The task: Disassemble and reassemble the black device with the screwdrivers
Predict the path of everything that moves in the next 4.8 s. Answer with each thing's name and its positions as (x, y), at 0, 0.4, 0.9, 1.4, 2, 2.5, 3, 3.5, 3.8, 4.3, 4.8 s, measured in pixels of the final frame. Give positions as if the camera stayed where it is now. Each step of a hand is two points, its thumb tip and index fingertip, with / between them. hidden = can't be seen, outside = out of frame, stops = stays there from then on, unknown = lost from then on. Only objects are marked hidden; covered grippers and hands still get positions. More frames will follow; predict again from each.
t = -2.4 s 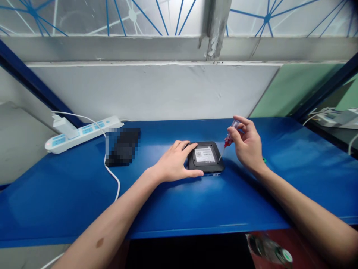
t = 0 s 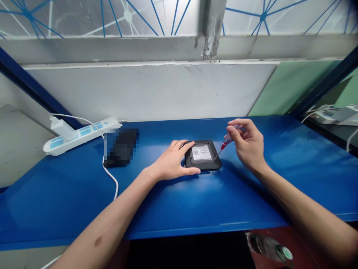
red and clear-handled screwdriver: (226, 143) (225, 142) (225, 142) (226, 143) (225, 143) (224, 142) (213, 143) (210, 145) stops
left hand: (199, 173)/(195, 143) (200, 172)/(195, 143) (200, 173)/(195, 143) (200, 172)/(194, 142) (200, 172)/(195, 142) (200, 172)/(194, 143) (202, 175)/(196, 144) (204, 178)/(198, 146) stops
right hand: (227, 127)/(230, 125) (235, 125)/(229, 122) (233, 125)/(228, 119) (228, 127)/(229, 125) (232, 125)/(230, 124) (226, 131)/(225, 119) (216, 139)/(223, 123) (212, 142)/(219, 127) (211, 142)/(217, 129) (219, 137)/(219, 129) (219, 137)/(219, 130)

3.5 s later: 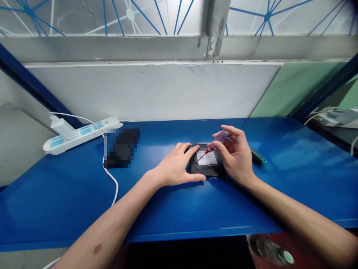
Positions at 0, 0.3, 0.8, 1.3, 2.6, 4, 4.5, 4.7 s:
right hand: (215, 144)/(221, 129) (214, 144)/(220, 131) (222, 139)/(222, 130) stops

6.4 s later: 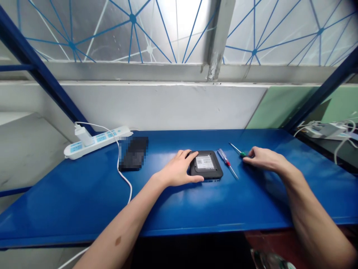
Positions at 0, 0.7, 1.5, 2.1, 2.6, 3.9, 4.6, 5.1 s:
green and black-handled screwdriver: hidden (237, 144) (232, 150) (231, 150) (231, 151) (231, 173) (230, 170) (229, 169)
black device cover with white label: (205, 163) (196, 160) stops
black device case with green circuit board: (205, 167) (196, 164) stops
left hand: (203, 180)/(198, 152) (194, 176)/(188, 150) stops

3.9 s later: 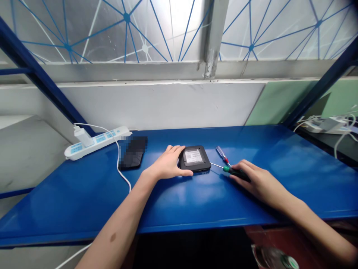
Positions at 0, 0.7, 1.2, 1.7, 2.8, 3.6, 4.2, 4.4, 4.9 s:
green and black-handled screwdriver: (229, 170) (228, 167) (227, 166) (233, 165) (243, 154) stops
left hand: (192, 175)/(186, 148) (192, 175)/(186, 147) (192, 175)/(187, 148) (192, 175)/(186, 148) (193, 178)/(187, 145) (197, 180)/(190, 142) (197, 183)/(192, 142) (197, 185)/(192, 142) (198, 187)/(194, 144)
right hand: (233, 177)/(231, 172) (231, 173)/(228, 167) (230, 171)/(227, 166) (238, 171)/(236, 166) (204, 146)/(206, 145) unknown

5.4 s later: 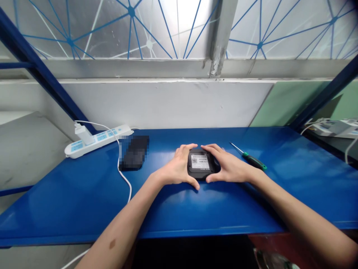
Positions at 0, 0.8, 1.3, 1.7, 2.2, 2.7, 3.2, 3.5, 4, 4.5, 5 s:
black device cover with white label: (201, 162) (209, 149) (213, 146) (212, 148) (210, 150) (208, 152) (209, 154) (207, 152) (206, 148) stops
black device case with green circuit board: (201, 167) (201, 167) (199, 166) (181, 161) (164, 160) stops
left hand: (202, 192)/(199, 145) (203, 175)/(193, 138) (203, 183)/(197, 145) (182, 176)/(178, 144) (167, 172)/(164, 142) (204, 174)/(204, 142) (209, 174)/(215, 141) (208, 170)/(213, 138) (211, 167)/(214, 134) (212, 166)/(206, 134) (205, 161)/(203, 134)
right hand: (206, 181)/(201, 147) (213, 166)/(213, 132) (217, 160)/(218, 129) (215, 162)/(215, 131) (214, 165)/(212, 134) (213, 169)/(210, 135) (211, 174)/(212, 131) (211, 177)/(217, 128) (209, 175)/(216, 128) (206, 174)/(212, 131) (205, 167)/(215, 129)

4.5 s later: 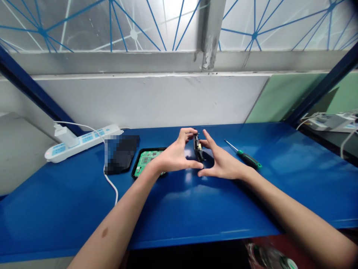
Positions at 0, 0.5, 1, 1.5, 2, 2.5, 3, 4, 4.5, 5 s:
red and clear-handled screwdriver: (227, 165) (227, 165) (227, 165) (227, 165) (227, 165) (227, 165) (227, 165) (224, 161) (222, 157) (220, 144)
black device cover with white label: (198, 148) (198, 146) (197, 145) (198, 145) (198, 146) (200, 147) (200, 154) (204, 177) (201, 172) (203, 174)
left hand: (204, 168)/(197, 133) (197, 161)/(194, 133) (195, 158)/(193, 132) (194, 158)/(192, 134) (193, 158)/(191, 136) (195, 161)/(191, 138) (198, 175)/(194, 137) (206, 204)/(200, 160) (202, 193)/(197, 155) (206, 198)/(200, 158)
right hand: (198, 175)/(204, 129) (198, 168)/(207, 127) (198, 165)/(208, 126) (199, 163)/(208, 126) (201, 161)/(208, 126) (203, 162)/(208, 126) (206, 172)/(203, 131) (215, 149)/(213, 145) (214, 145)/(212, 140) (218, 138)/(223, 125)

